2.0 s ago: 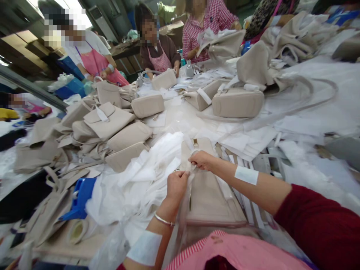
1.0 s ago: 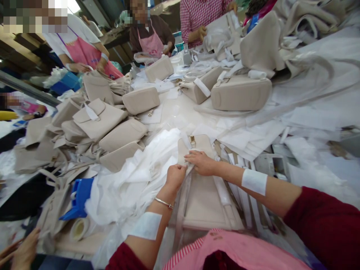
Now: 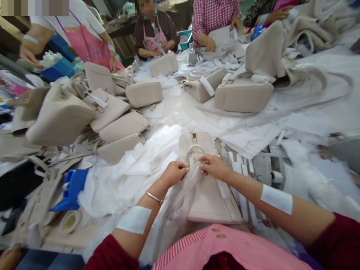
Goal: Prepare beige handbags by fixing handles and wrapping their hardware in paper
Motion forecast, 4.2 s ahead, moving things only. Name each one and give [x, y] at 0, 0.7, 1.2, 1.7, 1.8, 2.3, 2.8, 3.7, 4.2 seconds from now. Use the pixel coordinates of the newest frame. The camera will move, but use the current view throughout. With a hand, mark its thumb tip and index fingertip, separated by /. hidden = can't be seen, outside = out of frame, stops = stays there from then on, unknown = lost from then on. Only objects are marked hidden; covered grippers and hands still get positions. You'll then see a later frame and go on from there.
left hand: [190, 169]/[189, 173] [187, 163]/[188, 166] [188, 162]/[190, 163] [190, 162]/[192, 163] [188, 165]/[189, 165] [189, 162]/[189, 164] [191, 157]/[192, 159] [186, 158]/[188, 160] [189, 156]/[188, 159]
right hand: [201, 166]/[198, 163] [203, 163]/[202, 165] [204, 160]/[203, 162] [207, 161]/[205, 162] [207, 162]/[205, 163] [209, 162]/[207, 164] [208, 160]/[206, 162] [195, 158]/[190, 160] [192, 158]/[192, 160]

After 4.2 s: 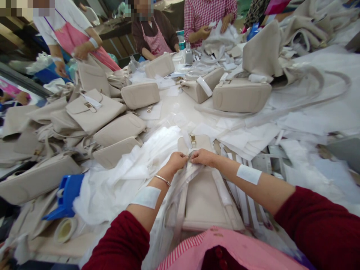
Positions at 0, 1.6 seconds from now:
left hand: [187, 159]/[187, 162] [193, 173]/[189, 175]

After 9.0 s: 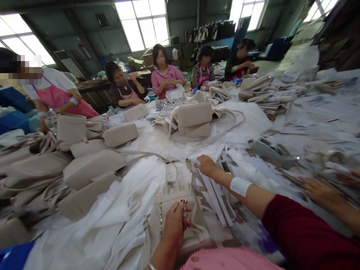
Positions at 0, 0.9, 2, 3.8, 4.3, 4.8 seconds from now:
beige handbag with gold chain hardware: [175, 218] [183, 247] [189, 251] [180, 234] [180, 234] [177, 235]
white wrapping paper piece: hidden [198, 208] [200, 215] [206, 206] stops
left hand: [185, 202]/[187, 203] [191, 207]/[193, 203] [199, 207]/[201, 200] [208, 208]/[209, 208] [207, 209]/[208, 210] [210, 212]/[209, 212]
right hand: [198, 166]/[197, 163] [202, 224]/[194, 213] [201, 205]/[199, 205] [243, 190]/[245, 197] [247, 202]/[246, 205] [240, 216]/[244, 223]

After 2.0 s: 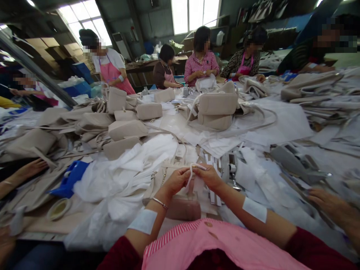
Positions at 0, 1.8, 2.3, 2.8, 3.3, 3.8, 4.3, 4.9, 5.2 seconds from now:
beige handbag with gold chain hardware: [175, 194] [173, 184] [172, 183] [170, 184] [171, 185] stops
white wrapping paper piece: [191, 177] [198, 175] [198, 175] [200, 176] [204, 183] [203, 181] [198, 177] [200, 180] [201, 182]
left hand: [191, 170]/[195, 169] [199, 176]/[200, 178] [198, 176]/[199, 179] [199, 179]/[200, 181] [202, 186]/[202, 184] [202, 182]/[203, 179] [196, 176]/[201, 175] [195, 180]/[200, 186] [198, 191]/[196, 194]
right hand: [193, 170]/[193, 171] [238, 179]/[238, 185] [238, 188]/[235, 191] [226, 194]/[228, 201] [205, 183]/[208, 188] [205, 184]/[204, 184] [200, 178]/[201, 185] [204, 173]/[206, 178] [205, 174]/[208, 181]

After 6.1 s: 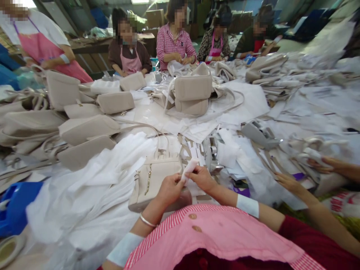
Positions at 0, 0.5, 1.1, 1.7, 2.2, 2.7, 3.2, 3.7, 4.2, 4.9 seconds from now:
beige handbag with gold chain hardware: [157, 184] [158, 184] [155, 185] [156, 185] [156, 185] [159, 184] [161, 186] [158, 192] [160, 191] [156, 173]
white wrapping paper piece: [189, 170] [187, 167] [187, 167] [194, 168] [193, 169] [187, 168] [185, 168] [180, 173] stops
left hand: [185, 181]/[188, 185] [184, 178]/[187, 182] [184, 179]/[183, 182] [186, 181]/[186, 183] [185, 179]/[186, 175] [186, 177]/[189, 178] [184, 175]/[186, 183] [167, 172]/[169, 174] [138, 178]/[141, 177] [143, 161]/[146, 170]

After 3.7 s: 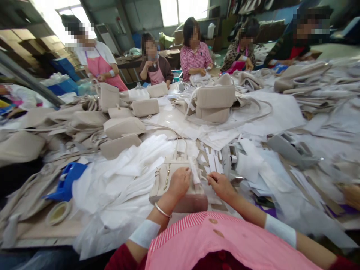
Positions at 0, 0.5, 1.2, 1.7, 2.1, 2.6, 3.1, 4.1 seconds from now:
beige handbag with gold chain hardware: [177, 187] [179, 187] [177, 170] [175, 163] [173, 178] [170, 191] [168, 193] [171, 189]
white wrapping paper piece: hidden hidden hidden hidden [159, 154] [154, 164] [151, 168] [159, 167]
left hand: [186, 171]/[188, 173] [161, 172]/[163, 172] [166, 158]/[168, 166] [165, 157]/[168, 164] [157, 162]/[159, 161] [154, 164]/[147, 155] [145, 171]/[154, 171] [161, 169]/[165, 173]
right hand: [208, 177]/[208, 183] [171, 176]/[171, 179] [171, 147]/[173, 151] unknown

